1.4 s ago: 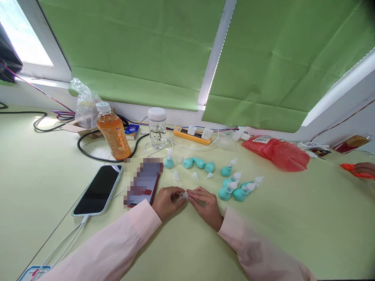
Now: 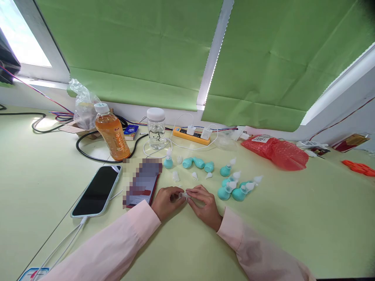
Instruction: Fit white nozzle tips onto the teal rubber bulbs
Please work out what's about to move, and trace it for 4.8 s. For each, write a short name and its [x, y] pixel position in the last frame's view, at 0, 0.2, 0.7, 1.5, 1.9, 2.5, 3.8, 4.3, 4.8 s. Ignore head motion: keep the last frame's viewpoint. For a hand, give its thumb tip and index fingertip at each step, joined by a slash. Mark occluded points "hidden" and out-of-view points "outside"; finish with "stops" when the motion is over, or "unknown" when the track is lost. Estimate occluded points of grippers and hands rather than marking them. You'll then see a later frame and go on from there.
white nozzle tip: [183, 195] [184, 195] [183, 195] [183, 196] [186, 195] [185, 195] [185, 198] [178, 189] [186, 194]
teal rubber bulb: [187, 163] [187, 163] [187, 163] [187, 163] [187, 163] [187, 163] [187, 163] [198, 183] [201, 199]
left hand: [184, 198]/[186, 195] [185, 198]/[186, 195] [185, 198]/[186, 195] [185, 198]/[187, 195] [185, 197]/[186, 193] [186, 196]/[186, 194] [182, 201]/[185, 196] [182, 191]/[181, 188] [188, 196]/[188, 193]
right hand: [189, 199]/[184, 193] [189, 198]/[183, 194] [189, 198]/[183, 195] [189, 198]/[182, 195] [192, 199]/[185, 192] [195, 199]/[192, 197] [186, 172]/[182, 159] [199, 193]/[202, 182] [199, 206]/[199, 195]

